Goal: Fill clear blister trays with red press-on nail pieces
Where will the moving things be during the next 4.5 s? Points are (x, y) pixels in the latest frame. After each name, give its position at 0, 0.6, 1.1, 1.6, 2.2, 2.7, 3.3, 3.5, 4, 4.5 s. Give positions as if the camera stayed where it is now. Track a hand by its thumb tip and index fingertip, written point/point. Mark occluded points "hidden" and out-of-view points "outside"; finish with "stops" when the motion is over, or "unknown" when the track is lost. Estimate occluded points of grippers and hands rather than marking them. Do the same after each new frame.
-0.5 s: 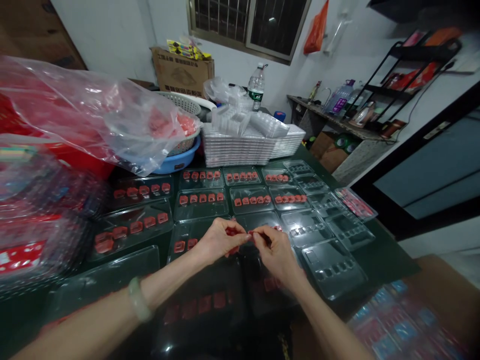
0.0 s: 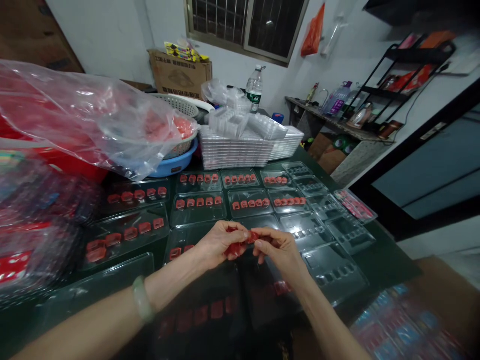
handful of red nail pieces: (236, 248) (236, 229) (225, 226) (225, 228) (226, 230) (229, 226) (247, 251) (248, 245) (255, 240) (248, 247)
red press-on nail piece: (253, 235) (287, 187) (289, 177) stops
left hand: (251, 234)/(249, 238) (246, 212)/(248, 220) (236, 210)/(237, 216) (237, 211)/(237, 216) (236, 214)/(238, 219) (233, 209)/(242, 207) (260, 235)/(272, 218) (261, 228)/(268, 220) (265, 244)/(271, 231) (266, 233)/(265, 234)
right hand: (258, 243)/(253, 233) (287, 188)/(287, 187) (289, 174)/(290, 176) (289, 178)/(290, 178) (287, 181)/(289, 180) (287, 179)/(287, 167) (260, 229)/(253, 227) (272, 226)/(268, 235) (269, 234)/(265, 235) (271, 236)/(269, 242)

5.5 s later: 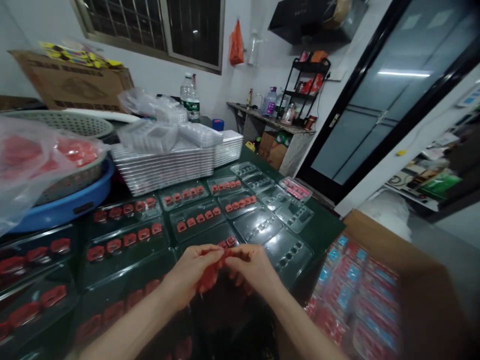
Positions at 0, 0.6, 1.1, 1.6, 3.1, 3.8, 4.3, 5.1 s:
handful of red nail pieces: (209, 275) (238, 250) (235, 269) (162, 282) (256, 268) (248, 264) (247, 265) (244, 269)
red press-on nail piece: (226, 254) (254, 234) (250, 252) (255, 231) (250, 234) stops
red press-on nail piece: hidden hidden hidden hidden hidden (264, 251) (269, 246) (259, 261)
left hand: (224, 250)/(227, 255) (251, 229)/(251, 237) (248, 243)/(247, 250) (181, 256)/(190, 254) (266, 244)/(272, 255) (262, 249)/(264, 249) (264, 252)/(266, 245) (260, 256)/(262, 256)
right hand: (228, 259)/(225, 258) (255, 234)/(260, 240) (255, 260)/(248, 254) (260, 233)/(256, 231) (267, 259)/(262, 257) (266, 257)/(266, 248) (278, 247)/(275, 244) (262, 268)/(263, 263)

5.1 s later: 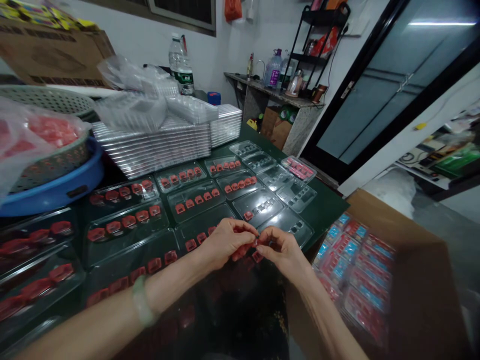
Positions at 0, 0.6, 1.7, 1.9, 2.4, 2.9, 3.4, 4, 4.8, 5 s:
handful of red nail pieces: (241, 249) (242, 252) (224, 235) (222, 234) (225, 230) (237, 233) (240, 234) (236, 241) (240, 241) (240, 240)
red press-on nail piece: (257, 241) (261, 235) (256, 207) (255, 210) (254, 212) hidden hidden (254, 212) stops
left hand: (257, 237)/(259, 237) (260, 233)/(257, 237) (238, 216)/(240, 220) (233, 216)/(235, 221) (233, 214)/(238, 217) (247, 216)/(247, 217) (248, 211)/(251, 223) (251, 228)/(253, 228) (255, 224)/(253, 227) (254, 224)/(254, 232)
right hand: (259, 248)/(261, 243) (267, 234)/(265, 236) (261, 207)/(258, 208) (258, 208)/(259, 214) (261, 215)/(254, 214) (250, 225)/(247, 218) (251, 225)/(248, 222) (253, 227)/(249, 228) stops

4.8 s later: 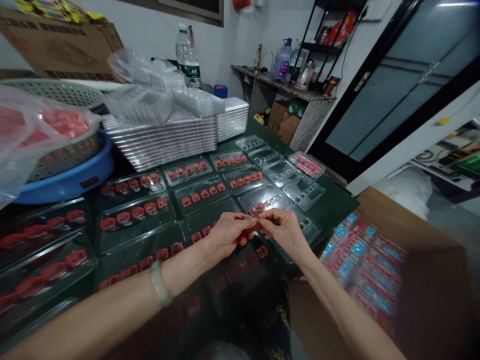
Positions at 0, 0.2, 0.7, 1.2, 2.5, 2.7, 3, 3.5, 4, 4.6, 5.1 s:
handful of red nail pieces: (245, 235) (245, 234) (246, 234) (245, 234) (233, 231) (230, 230) (231, 228) (238, 226) (242, 229) (240, 236) (242, 238)
red press-on nail piece: (258, 222) (258, 222) (260, 223) (259, 223) (268, 202) stops
red press-on nail piece: hidden hidden hidden hidden hidden hidden hidden hidden (252, 217) (259, 216) (262, 221)
left hand: (260, 219)/(259, 222) (259, 219)/(260, 227) (261, 224)/(263, 227) (259, 223)/(262, 225) (244, 217)/(249, 221) (241, 217)/(246, 219) (242, 220)/(248, 212) (249, 210)/(253, 215) (253, 209)/(257, 215) (255, 216)/(258, 219) (260, 221)/(260, 224)
right hand: (261, 220)/(258, 220) (262, 222)/(258, 220) (261, 225)/(260, 223) (263, 227)/(259, 226) (272, 200)/(269, 199) (268, 201)/(265, 203) (267, 204)/(263, 207) (257, 215)/(253, 209) (255, 222)/(252, 223) (262, 217)/(263, 222) (263, 223)/(265, 225)

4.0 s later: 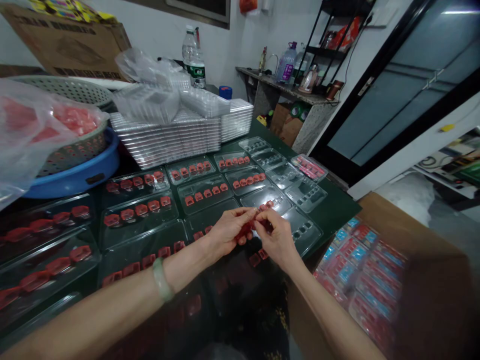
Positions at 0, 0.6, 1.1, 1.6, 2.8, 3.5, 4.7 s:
red press-on nail piece: (256, 218) (262, 218) (265, 222) (267, 218) (275, 200) stops
left hand: (256, 210)/(260, 217) (259, 217)/(261, 220) (264, 222)/(262, 225) (264, 220)/(260, 227) (251, 218)/(258, 211) (256, 222)/(266, 218) (263, 226)/(261, 225)
right hand: (258, 223)/(255, 224) (265, 218)/(266, 224) (266, 224)/(268, 226) (270, 227)/(266, 217) (276, 201)/(273, 205) (261, 226)/(256, 221) (265, 227)/(263, 231)

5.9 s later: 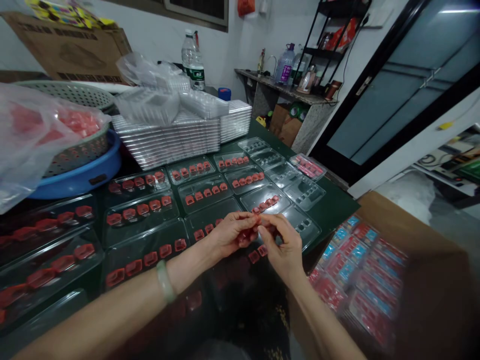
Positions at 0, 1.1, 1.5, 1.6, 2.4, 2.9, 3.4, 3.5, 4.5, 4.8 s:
handful of red nail pieces: (245, 235) (238, 227) (239, 228) (239, 228) (245, 227) (220, 228) (164, 251) (155, 255) (113, 243) (153, 233)
red press-on nail piece: (259, 222) (280, 195) (278, 196) (278, 195) (284, 191) hidden hidden hidden hidden hidden
left hand: (261, 219)/(260, 224) (250, 214)/(253, 218) (251, 214)/(253, 218) (251, 214)/(254, 218) (253, 212)/(261, 214) (228, 210)/(236, 215) (172, 225)/(182, 234) (163, 229)/(174, 236) (109, 213)/(130, 215) (149, 201)/(178, 206)
right hand: (264, 229)/(259, 218) (282, 193)/(278, 195) (281, 196)/(276, 198) (280, 196)/(276, 199) (285, 194)/(280, 188) (279, 199)/(276, 199) (270, 197)/(275, 200) (269, 199)/(273, 201) (24, 43)/outside (185, 208)/(177, 201)

